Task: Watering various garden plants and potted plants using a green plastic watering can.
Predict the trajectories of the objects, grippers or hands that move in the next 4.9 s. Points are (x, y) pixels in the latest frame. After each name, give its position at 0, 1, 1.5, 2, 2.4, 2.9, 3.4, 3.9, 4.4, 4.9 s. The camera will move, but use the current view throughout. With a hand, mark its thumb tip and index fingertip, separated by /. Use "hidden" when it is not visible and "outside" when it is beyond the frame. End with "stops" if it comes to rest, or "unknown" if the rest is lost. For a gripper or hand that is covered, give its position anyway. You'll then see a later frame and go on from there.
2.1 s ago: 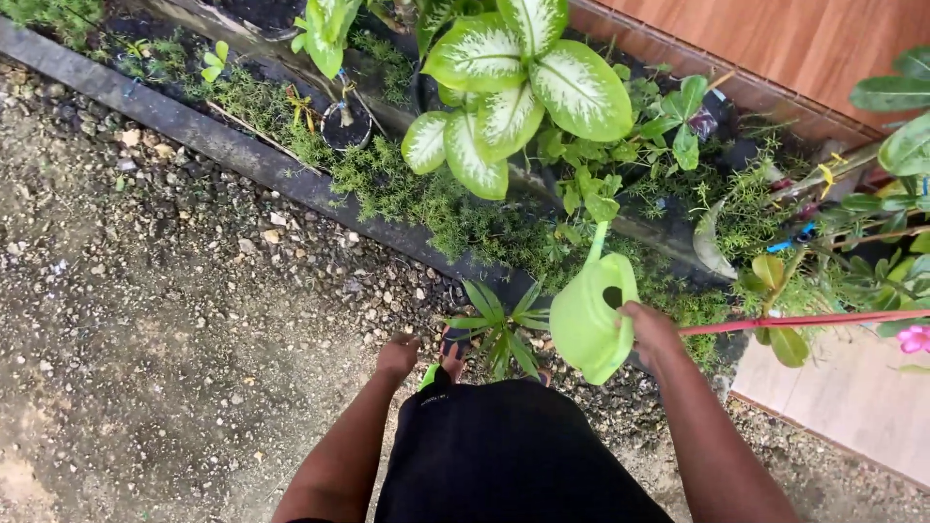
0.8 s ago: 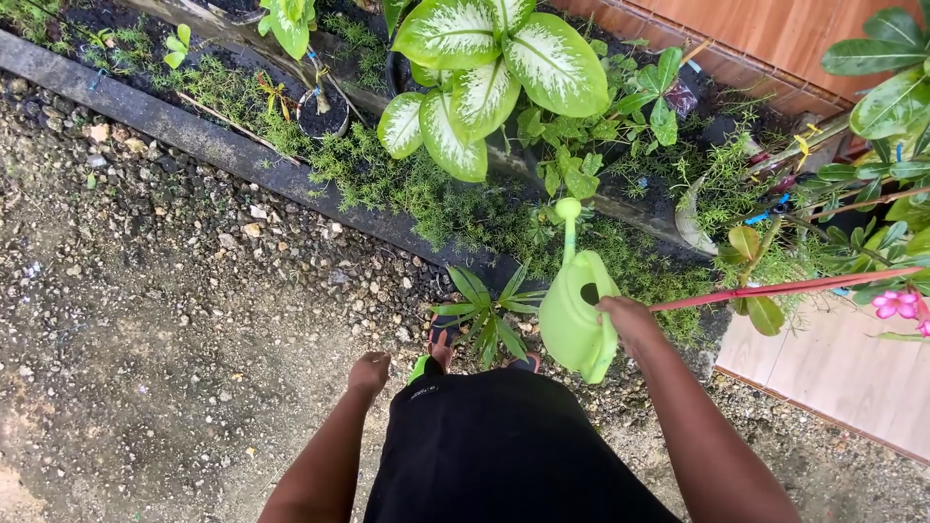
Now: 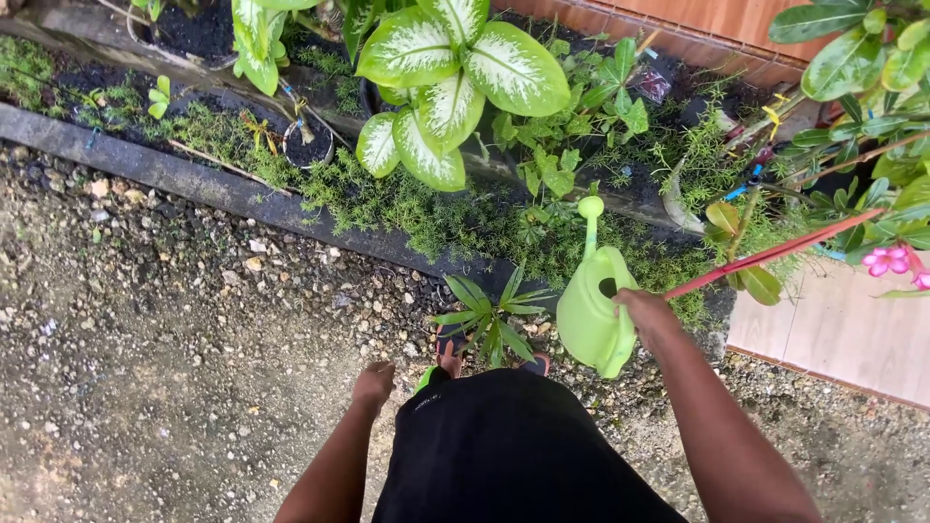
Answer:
green plastic watering can: (596, 309) (607, 328) (597, 334) (603, 343) (604, 332) (587, 322) (536, 318) (475, 295) (453, 285) (451, 265)
left hand: (396, 364)/(389, 365) (397, 369)/(393, 370) (400, 362)/(395, 363) (397, 364)/(388, 364) (392, 364)/(384, 364) (394, 415)/(391, 415) (358, 453)/(357, 455) (270, 443)/(275, 444) (281, 499)/(291, 501) (234, 406)/(241, 410)
right hand: (616, 300)/(621, 306) (610, 315)/(615, 318) (603, 328)/(604, 323) (609, 332)/(616, 335) (617, 322)/(620, 325) (589, 313)/(588, 317) (538, 305)/(548, 303) (481, 270)/(503, 275) (458, 258)/(474, 272) (456, 238)/(472, 249)

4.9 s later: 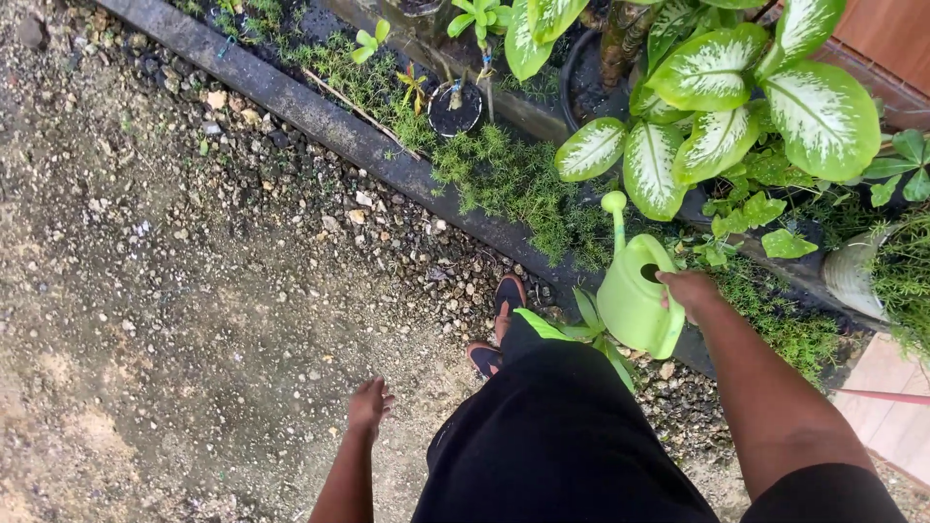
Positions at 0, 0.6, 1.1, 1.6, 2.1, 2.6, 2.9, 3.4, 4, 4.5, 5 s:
green plastic watering can: (639, 296) (635, 279) (631, 293) (630, 285) (639, 289) (635, 280) (625, 269) (634, 273) (648, 287) (630, 270) (607, 269)
left hand: (380, 380)/(378, 382) (393, 333)/(386, 340) (363, 349)/(362, 355) (369, 345)/(366, 348) (369, 327)/(365, 331) (369, 324)/(366, 330) (368, 340)/(366, 344) (377, 338)/(372, 343) (377, 326)/(370, 333) (374, 340)/(367, 347) (373, 348)/(366, 355)
right hand: (659, 273)/(666, 285) (656, 264)/(664, 276) (646, 273)/(660, 282) (648, 264)/(655, 281) (657, 270)/(665, 287) (649, 261)/(661, 271) (641, 249)/(651, 259) (651, 253)/(656, 269) (667, 269)/(669, 289) (648, 250)/(652, 266) (617, 252)/(631, 256)

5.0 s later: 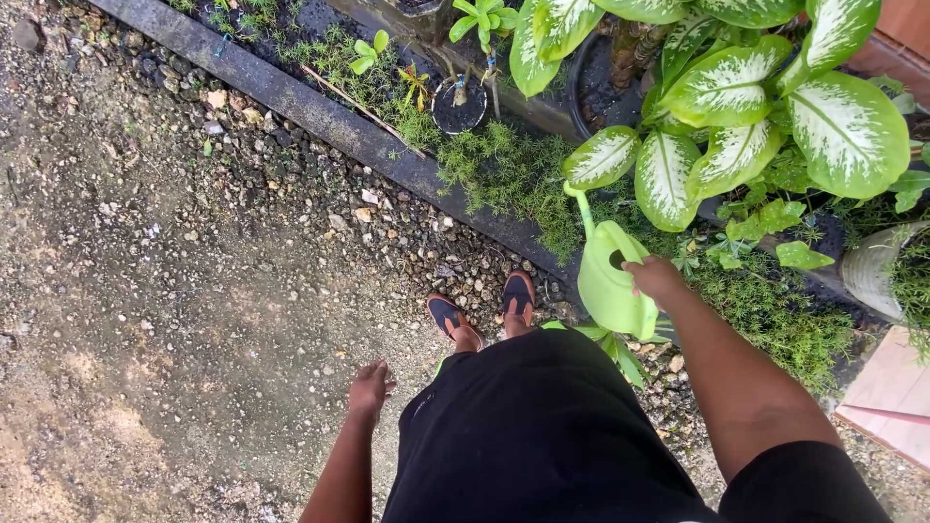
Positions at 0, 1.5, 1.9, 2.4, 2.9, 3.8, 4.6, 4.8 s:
green plastic watering can: (616, 280) (586, 322) (562, 313) (574, 343) (578, 353) (471, 264) (483, 296) (487, 296)
left hand: (383, 363)/(377, 367) (336, 373)/(334, 376) (326, 376)/(325, 379) (316, 378)/(316, 378) (304, 325)/(303, 325) (240, 240)/(240, 245) (230, 165)/(230, 171) (232, 181)/(232, 184)
right hand: (627, 265)/(642, 267) (605, 307)/(617, 315) (578, 301)/(588, 309) (593, 327)/(603, 346) (599, 341)/(608, 361) (473, 251)/(494, 261) (490, 285)/(505, 300) (492, 285)/(506, 301)

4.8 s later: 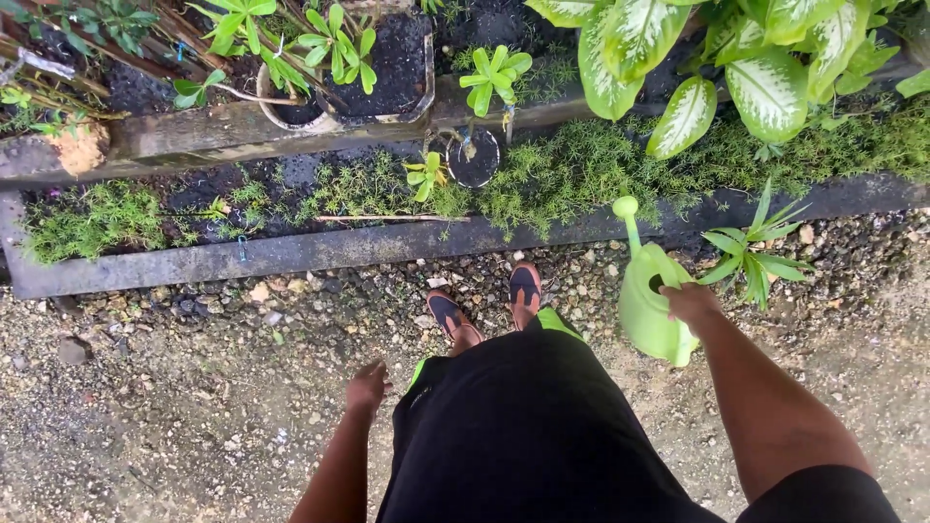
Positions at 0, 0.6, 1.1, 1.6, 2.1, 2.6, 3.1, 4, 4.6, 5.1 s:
green plastic watering can: (658, 304) (596, 286) (589, 268) (633, 253) (639, 248) (572, 233) (537, 205) (529, 207) (520, 198) (527, 197)
left hand: (382, 361)/(376, 363) (374, 351)/(369, 354) (377, 378)/(373, 381) (378, 365)/(373, 369) (375, 361)/(371, 364) (377, 384)/(377, 385) (379, 406)/(380, 407) stops
right hand: (661, 292)/(676, 295) (592, 277)/(608, 273) (582, 257)/(600, 254) (639, 238)/(650, 250) (644, 233)/(652, 251) (568, 215)/(583, 223) (526, 185)/(550, 175) (519, 184)/(537, 189) (509, 175)/(528, 178) (517, 172)/(540, 169)

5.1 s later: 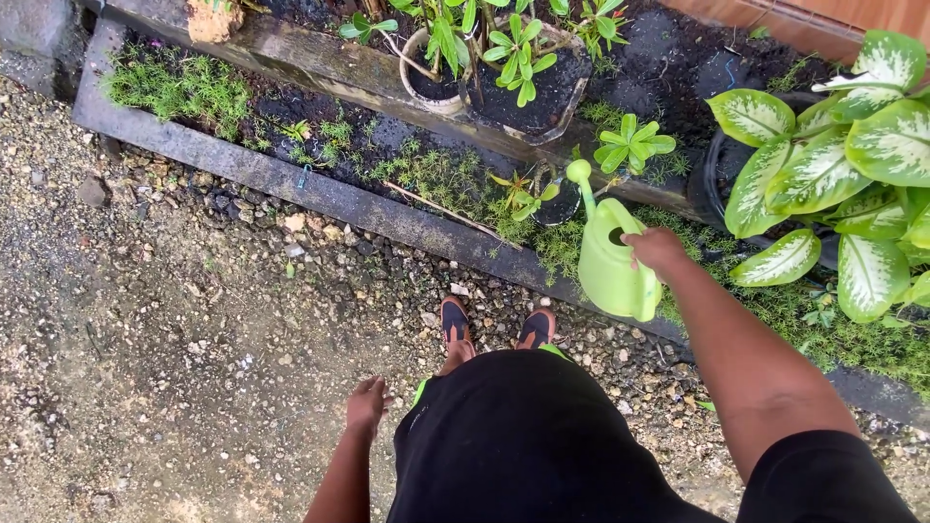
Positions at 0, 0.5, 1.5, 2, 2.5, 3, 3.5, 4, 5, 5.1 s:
green plastic watering can: (618, 260) (621, 265) (626, 286) (622, 299) (610, 305) (603, 289) (608, 278) (597, 289) (625, 304) (628, 301)
right hand: (623, 235)/(640, 241) (628, 240)/(642, 248) (635, 264)/(645, 277) (628, 278)/(639, 288) (612, 284)/(622, 296) (606, 268)/(618, 276) (610, 257)/(620, 271) (600, 267)/(612, 275) (629, 281)/(642, 291) (631, 278)/(652, 280)

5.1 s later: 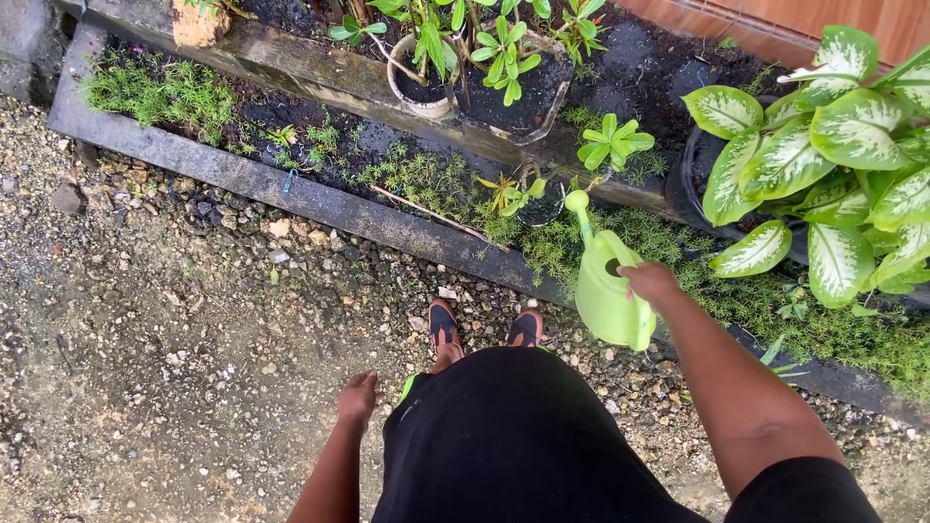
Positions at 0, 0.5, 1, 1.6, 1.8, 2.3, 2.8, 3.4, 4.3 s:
green plastic watering can: (615, 291) (616, 276) (649, 280) (657, 301) (655, 291) (678, 268) (708, 273) (700, 270) (670, 140)
left hand: (373, 373)/(372, 375) (381, 368)/(379, 371) (394, 359)/(389, 361) (398, 344)/(396, 350) (394, 348)/(389, 353) (391, 355)/(386, 361) (392, 352)/(387, 357) (392, 336)/(389, 342) (416, 365)/(413, 369)
right hand: (617, 267)/(637, 271) (628, 251)/(647, 250) (670, 253)/(684, 246) (673, 268)/(693, 259) (670, 257)/(696, 245) (706, 223)/(738, 221) (754, 229)/(766, 224) (738, 231)/(750, 220) (695, 84)/(701, 72)

